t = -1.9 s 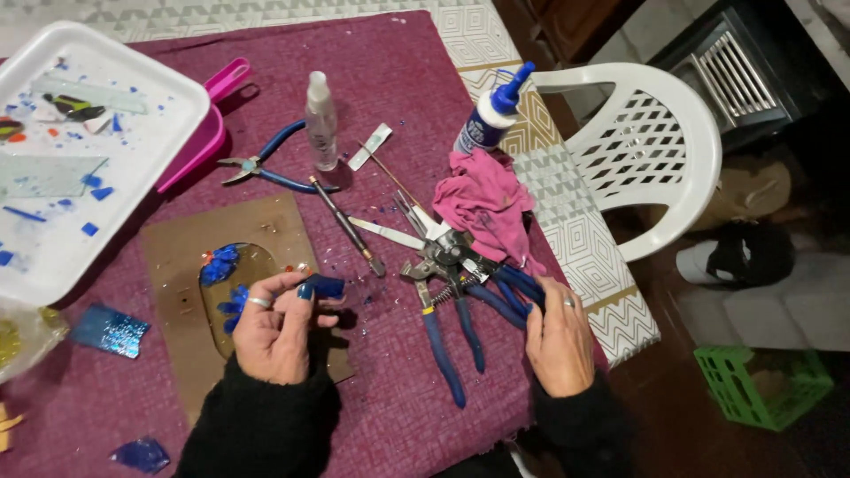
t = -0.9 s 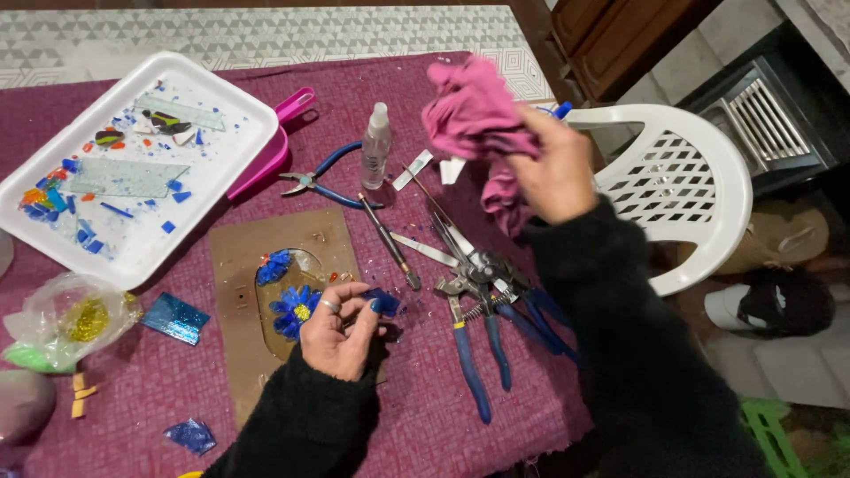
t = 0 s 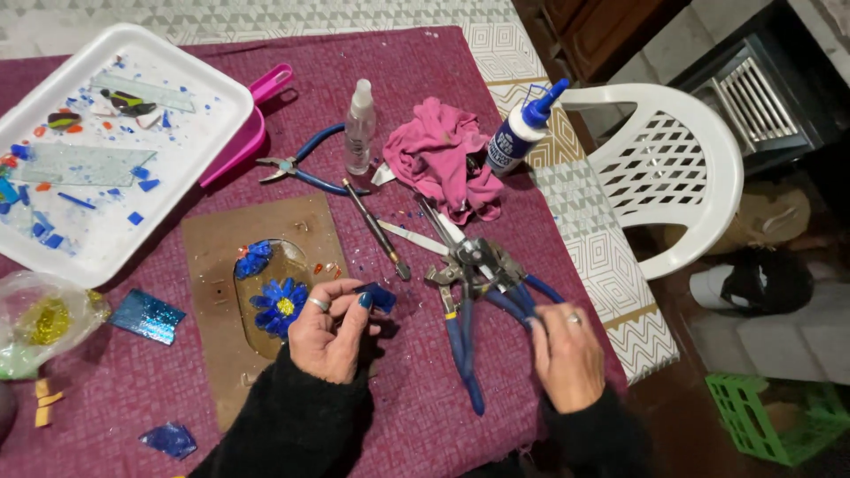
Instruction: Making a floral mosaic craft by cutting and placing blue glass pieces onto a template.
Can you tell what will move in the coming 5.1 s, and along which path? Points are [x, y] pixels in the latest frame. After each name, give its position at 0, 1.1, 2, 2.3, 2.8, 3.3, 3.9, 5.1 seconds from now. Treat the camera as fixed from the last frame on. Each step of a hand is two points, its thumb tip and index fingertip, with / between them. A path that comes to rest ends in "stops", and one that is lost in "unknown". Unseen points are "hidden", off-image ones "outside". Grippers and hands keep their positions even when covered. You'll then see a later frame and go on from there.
small dark blue glass piece: [379, 297] [386, 291] [432, 338] [418, 344] [395, 298] [401, 299] [416, 302] [376, 292]
flat-jawed pliers with blue handles: [521, 287] [568, 277] [445, 298] [452, 321] [463, 351] [456, 347] [467, 347] [497, 314]
left hand: [362, 299]/[358, 284] [360, 294]/[358, 282] [417, 348]/[426, 345] [406, 341]/[414, 331] [367, 296]/[371, 286] [376, 304]/[387, 297] [388, 310]/[394, 298] [344, 285]/[359, 278]
right hand: [540, 317]/[546, 307] [585, 327]/[577, 300] [444, 361]/[436, 321] [458, 376]/[449, 367] [489, 398]/[486, 393] [473, 395]/[468, 383] [487, 389]/[494, 371] [535, 388]/[521, 366]

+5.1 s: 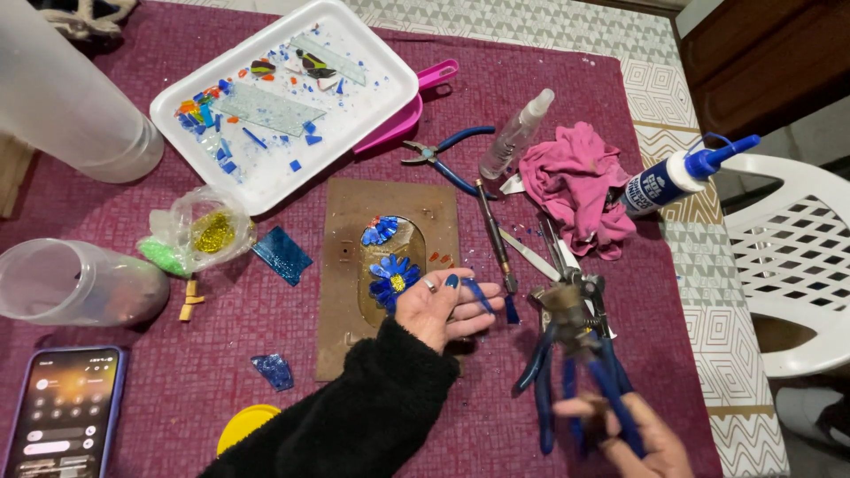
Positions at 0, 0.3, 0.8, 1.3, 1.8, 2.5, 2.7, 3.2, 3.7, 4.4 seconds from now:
small dark blue glass piece: [478, 295] [480, 294] [473, 290] [487, 287] [491, 287] [503, 304] [504, 312] [501, 314] [499, 317] [498, 329]
flat-jawed pliers with blue handles: [586, 356] [643, 332] [624, 333] [630, 325] stops
wheeled glass nippers with dark blue handles: [556, 337] [556, 337] [556, 337] [556, 337] [583, 343] [575, 364] [546, 369] [534, 368] [530, 371] [533, 379]
left hand: [451, 279]/[464, 277] [465, 300]/[467, 272] [478, 305]/[470, 285] [478, 302]/[477, 280] [480, 296]/[486, 288] [488, 309]/[499, 305] [489, 317]/[504, 307] [485, 319]/[500, 308] [486, 321]/[499, 313] [483, 330]/[506, 319]
right hand: [609, 446]/[601, 418] [635, 381]/[639, 360] [637, 381]/[644, 364] [515, 373]/[618, 334] [563, 408]/[634, 344] [571, 449]/[556, 408] [572, 465]/[529, 416] [564, 468]/[521, 417] [557, 464]/[521, 426] [567, 472]/[536, 428]

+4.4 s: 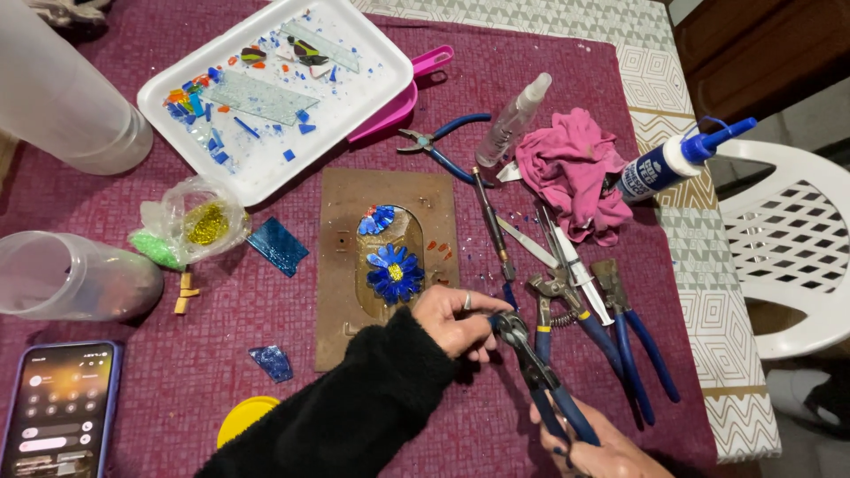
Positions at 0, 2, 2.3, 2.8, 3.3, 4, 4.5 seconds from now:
small dark blue glass piece: [499, 320] [449, 220] [524, 319] [520, 328] [514, 333] stops
wheeled glass nippers with dark blue handles: [534, 369] [543, 345] [571, 367] [544, 382] stops
left hand: [485, 321]/[508, 310] [441, 213]/[452, 207] [509, 315]/[525, 290] [507, 331]/[507, 324] [503, 330]/[502, 327] stops
right hand: [569, 459]/[537, 417] [555, 387]/[534, 395] [622, 459]/[554, 414] [534, 425]/[516, 428] [533, 427]/[516, 433] outside/[516, 433] outside/[524, 439]

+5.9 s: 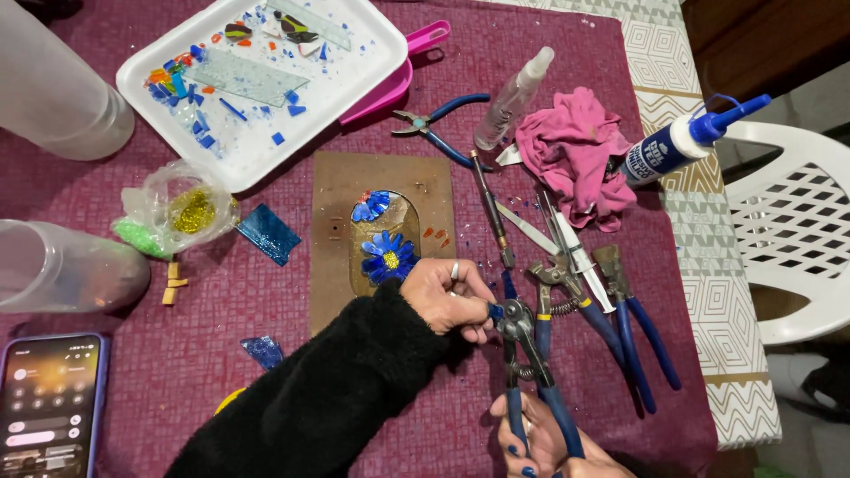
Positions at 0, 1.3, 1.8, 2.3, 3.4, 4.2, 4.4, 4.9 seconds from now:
small dark blue glass piece: [497, 312] [495, 315] [494, 315] [495, 313] [505, 289] stops
wheeled glass nippers with dark blue handles: [527, 366] [525, 368] [525, 369] [525, 368] [526, 349] [523, 348] [522, 349] [530, 354]
left hand: [487, 310]/[484, 307] [491, 312]/[482, 309] [491, 309]/[482, 307] [487, 310]/[479, 307] [495, 295]/[488, 294] stops
right hand: [564, 463]/[496, 411] [554, 462]/[500, 421] [546, 477]/[499, 416] outside/[505, 427] [537, 464]/[494, 388] [532, 456]/[493, 393] [528, 455]/[495, 394] [532, 447]/[504, 396]

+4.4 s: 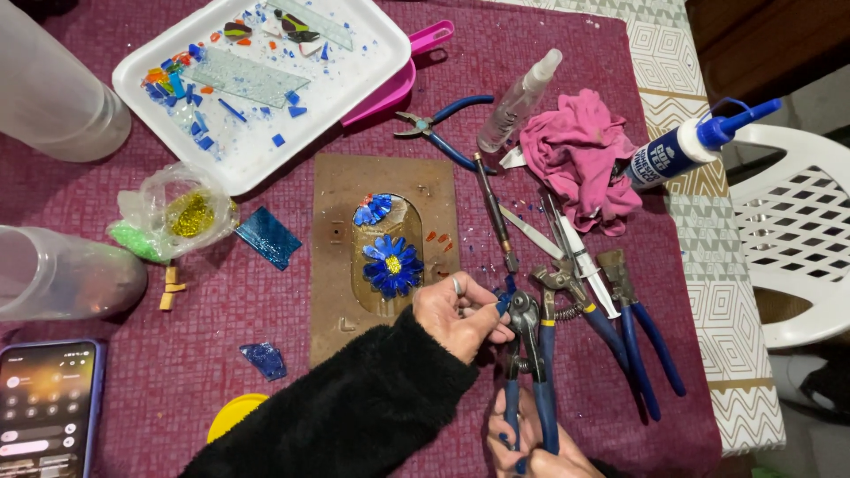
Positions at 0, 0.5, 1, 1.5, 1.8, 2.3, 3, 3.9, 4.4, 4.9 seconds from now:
small dark blue glass piece: [506, 300] [509, 303] [509, 307] [510, 308] [510, 308] [510, 310] [519, 308] [509, 325] [503, 334] [500, 340]
wheeled glass nippers with dark blue handles: [526, 358] [533, 363] [532, 365] [534, 367] [534, 367] [536, 369] [550, 368] [542, 381] [539, 386] [538, 392]
left hand: [495, 305]/[494, 306] [500, 310]/[492, 308] [500, 311]/[493, 309] [502, 312]/[496, 312] [503, 313]/[496, 312] [502, 316]/[495, 312] [506, 312]/[502, 306] [496, 322]/[501, 317] [488, 328]/[494, 327] [488, 333]/[490, 330]
right hand: [532, 467]/[498, 404] [536, 458]/[508, 406] [524, 401]/[495, 399] [527, 402]/[506, 411] [524, 401]/[502, 408] [528, 404]/[502, 409] [531, 409]/[523, 434] [539, 417]/[512, 420] [540, 422]/[507, 425] outside/[511, 440]

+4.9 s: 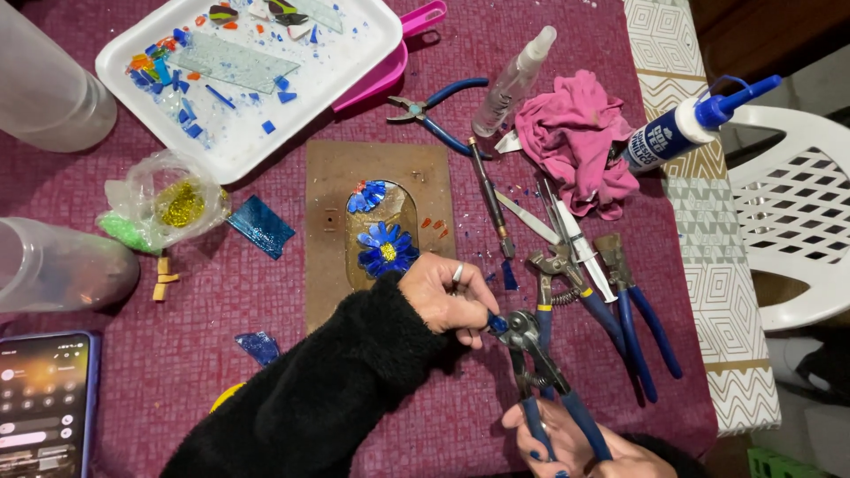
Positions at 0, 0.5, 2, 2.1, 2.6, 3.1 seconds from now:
small dark blue glass piece: [498, 324] [514, 316] [516, 290] [513, 277] [511, 294] [510, 303]
wheeled glass nippers with dark blue handles: [537, 376] [554, 363] [604, 300] [576, 310] [546, 350] [541, 353]
left hand: [486, 317]/[488, 315] [491, 318]/[499, 315] [510, 297]/[517, 291] [506, 294]/[516, 282] [493, 305]/[515, 285] [492, 316]/[520, 296]
right hand: outside/[509, 423] [603, 473]/[530, 419] [558, 367]/[564, 325] [565, 400]/[550, 346] [579, 445]/[529, 392] [582, 455]/[529, 399]

